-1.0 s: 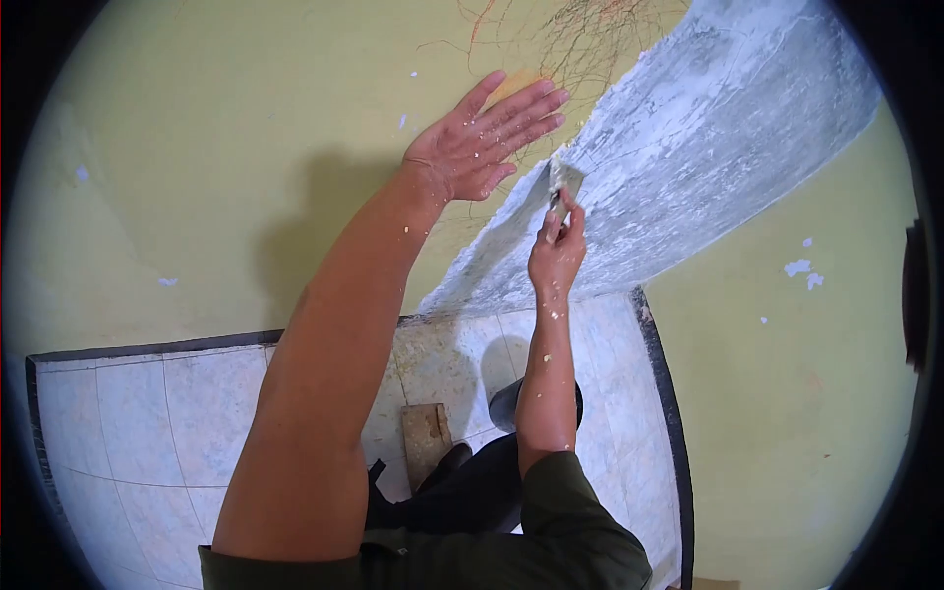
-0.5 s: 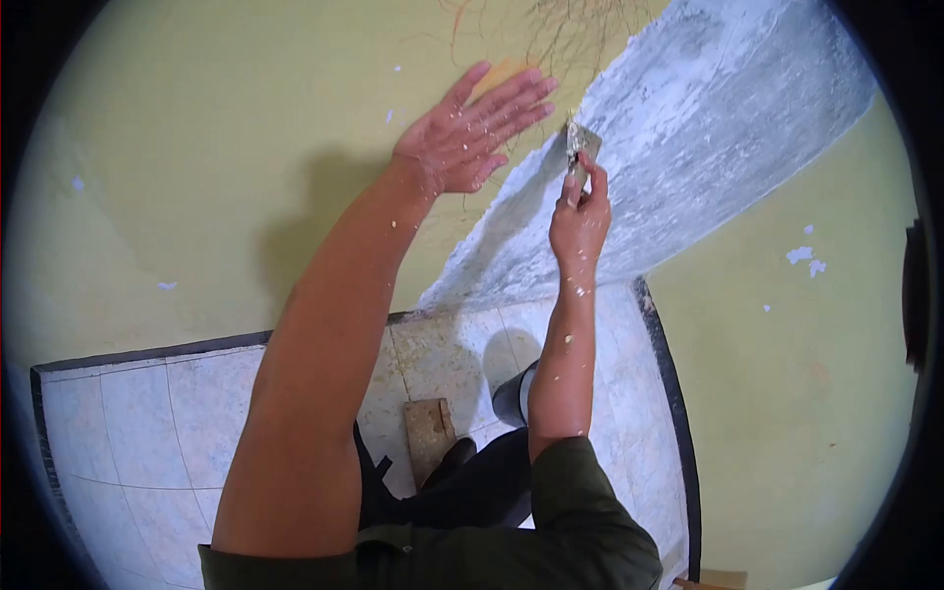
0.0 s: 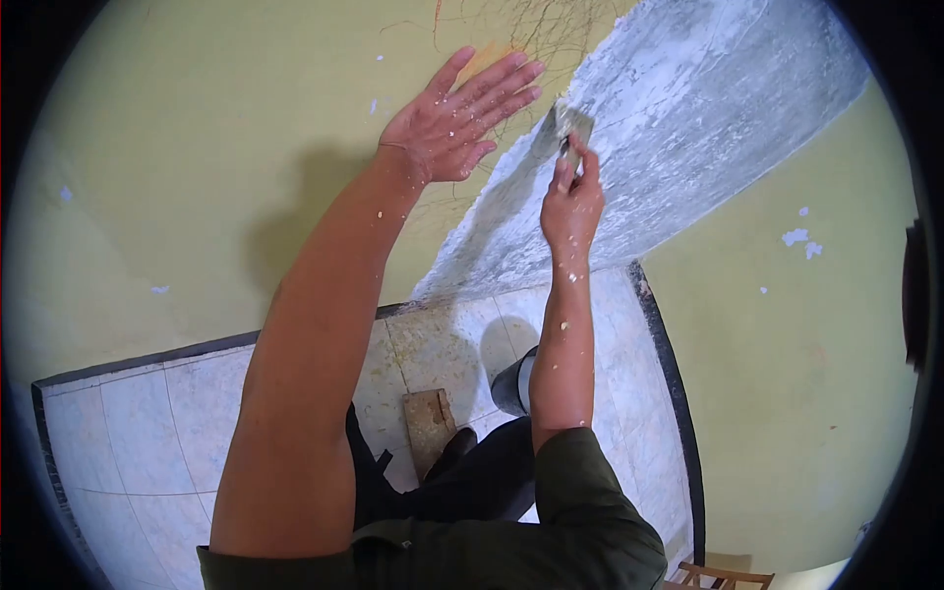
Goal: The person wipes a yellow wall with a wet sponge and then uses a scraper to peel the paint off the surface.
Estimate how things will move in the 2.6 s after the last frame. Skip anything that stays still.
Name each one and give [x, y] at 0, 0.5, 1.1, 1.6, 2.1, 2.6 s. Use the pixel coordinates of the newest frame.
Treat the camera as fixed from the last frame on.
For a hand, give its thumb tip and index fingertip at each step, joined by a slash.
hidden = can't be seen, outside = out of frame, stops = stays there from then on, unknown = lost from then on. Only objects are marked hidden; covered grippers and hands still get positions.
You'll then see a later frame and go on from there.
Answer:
metal paint scraper: [572, 139] [556, 173] [544, 166] [550, 171] [549, 161] [571, 138]
right hand: [561, 169]/[568, 145] [550, 189]/[558, 165] [534, 191]/[543, 165] [541, 184]/[550, 160] [536, 189]/[542, 164] [562, 162]/[569, 142]

